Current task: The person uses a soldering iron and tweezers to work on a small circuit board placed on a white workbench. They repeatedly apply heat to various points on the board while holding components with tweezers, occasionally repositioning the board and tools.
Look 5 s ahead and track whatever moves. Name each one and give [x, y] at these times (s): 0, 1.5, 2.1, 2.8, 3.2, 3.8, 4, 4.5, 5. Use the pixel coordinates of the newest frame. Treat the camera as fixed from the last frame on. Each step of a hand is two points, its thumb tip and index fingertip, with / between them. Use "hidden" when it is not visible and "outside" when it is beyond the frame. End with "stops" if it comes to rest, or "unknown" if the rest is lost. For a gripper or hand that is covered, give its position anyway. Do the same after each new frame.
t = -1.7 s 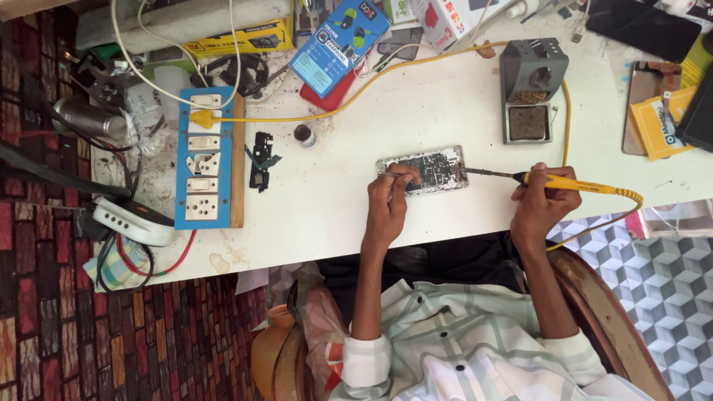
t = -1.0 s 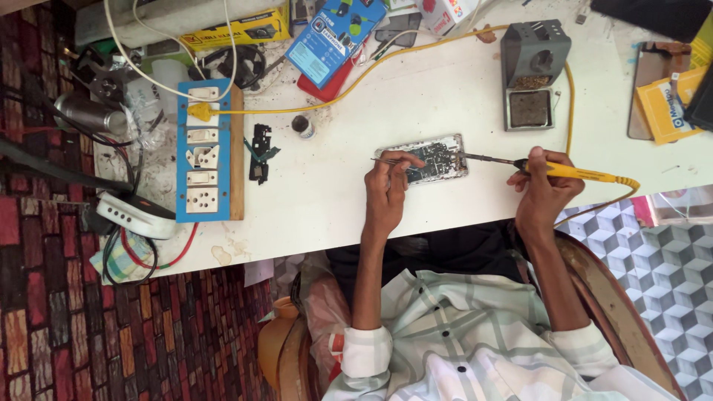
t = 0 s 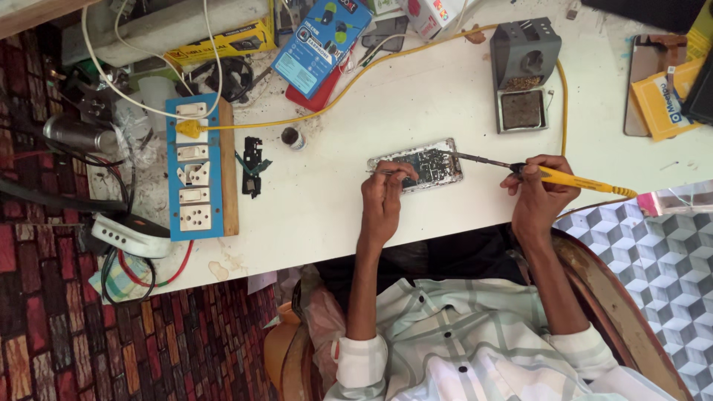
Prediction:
yellow soldering iron: [546, 175] [539, 177] [540, 180] [541, 183] [535, 182] [534, 189] [532, 188] [532, 195] [537, 191]
right hand: [529, 158]/[532, 163] [526, 160]/[521, 169] [524, 161]/[518, 170] [525, 164]/[520, 172] [518, 164]/[515, 169] [515, 169]/[515, 173] [515, 169]/[514, 174] [511, 176]/[511, 179] [518, 173]/[516, 177]

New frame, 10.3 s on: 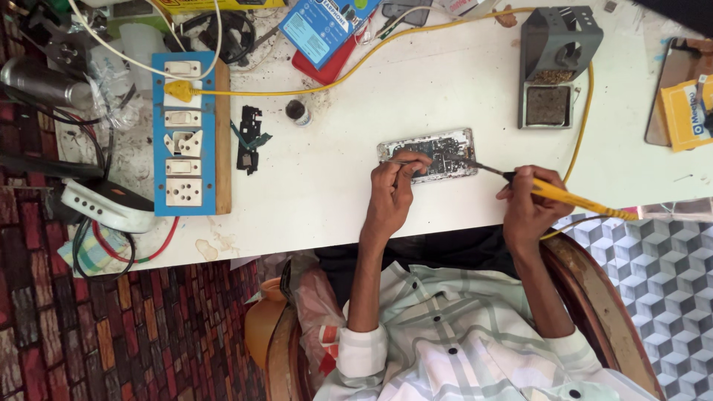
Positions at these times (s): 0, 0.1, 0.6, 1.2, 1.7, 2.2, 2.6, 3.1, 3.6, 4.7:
yellow soldering iron: [543, 188] [546, 189] [536, 193] [540, 190] [542, 192] [539, 195] [543, 194] [581, 159] [591, 151] [571, 169]
metal tweezers: [401, 162] [400, 163] [398, 160] [398, 161] [400, 162] [398, 160] [398, 160] [399, 163] [392, 130] [399, 127]
left hand: [411, 164]/[421, 170] [412, 164]/[424, 169] [412, 160]/[421, 167] [411, 159]/[422, 166] [411, 161]/[426, 162] [411, 160]/[426, 163] [407, 162]/[424, 163] [411, 167]/[427, 163] [406, 139]/[411, 153] [420, 150]/[392, 129]
right hand: [525, 170]/[522, 173] [531, 167]/[526, 172] [517, 171]/[519, 174] [523, 169]/[520, 173] [525, 169]/[522, 173] [522, 173]/[524, 181] [527, 172]/[526, 178] [578, 136]/[568, 149] [602, 135]/[582, 146] [569, 148]/[562, 164]

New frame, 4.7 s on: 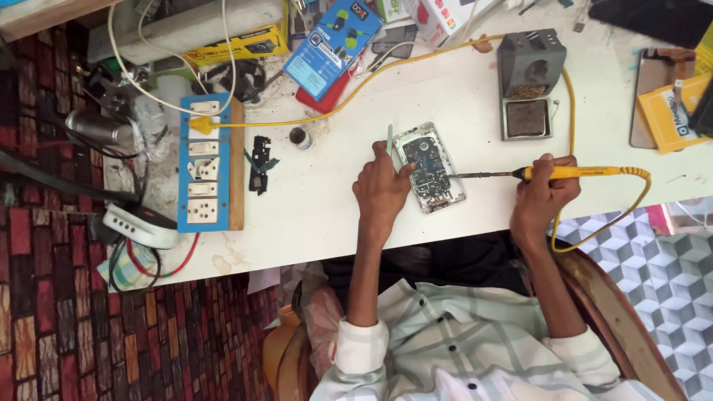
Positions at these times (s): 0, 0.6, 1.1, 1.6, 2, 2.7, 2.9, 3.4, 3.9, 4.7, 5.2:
metal tweezers: [390, 143] [388, 144] [389, 155] [391, 161] [400, 163] [398, 169] [398, 166] [394, 167] stops
left hand: [410, 162]/[384, 145] [380, 132]/[394, 131] [395, 151]/[404, 150] [402, 159]/[409, 161] [408, 162]/[411, 178] [406, 166]/[411, 176] [404, 165]/[407, 179] [403, 165]/[404, 178] [404, 166]/[407, 176] stops
right hand: [548, 153]/[544, 168] [545, 155]/[540, 172] [551, 154]/[541, 173] [547, 152]/[542, 173] [554, 155]/[540, 169] [554, 163]/[545, 176] [557, 167]/[549, 178] [546, 166]/[542, 175] stops

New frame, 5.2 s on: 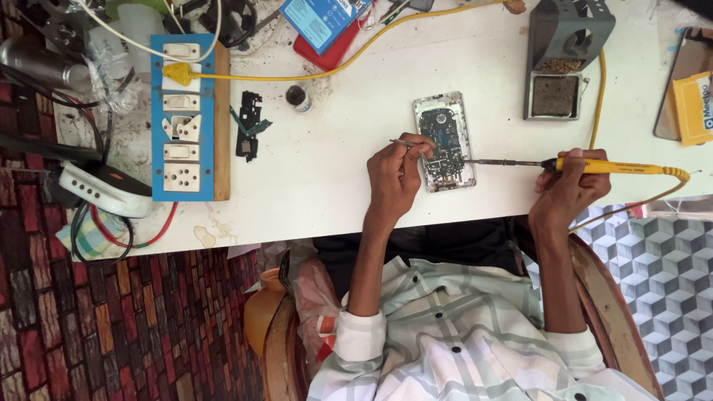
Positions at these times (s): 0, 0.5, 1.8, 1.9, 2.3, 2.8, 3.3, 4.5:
yellow soldering iron: [583, 166] [583, 166] [580, 170] [580, 171] [581, 177] [571, 178] [565, 179] [556, 179]
right hand: [578, 151]/[568, 163] [576, 148]/[565, 164] [575, 152]/[565, 169] [571, 153]/[563, 170] [576, 161]/[567, 174] [563, 160]/[555, 172] [555, 162]/[548, 173] [546, 163]/[538, 172]

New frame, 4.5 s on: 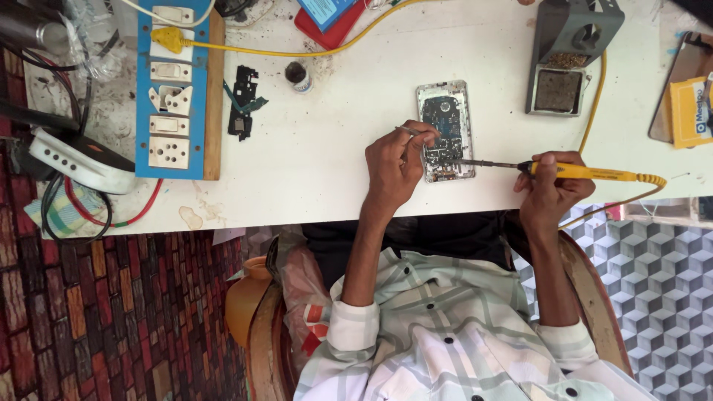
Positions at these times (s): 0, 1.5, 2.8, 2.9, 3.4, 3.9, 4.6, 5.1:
left hand: [420, 132]/[431, 133] [426, 125]/[430, 140] [428, 127]/[433, 138] [427, 129]/[432, 139] [427, 128]/[430, 141] [427, 130]/[423, 149] [424, 131]/[433, 137] [426, 132]/[430, 140]

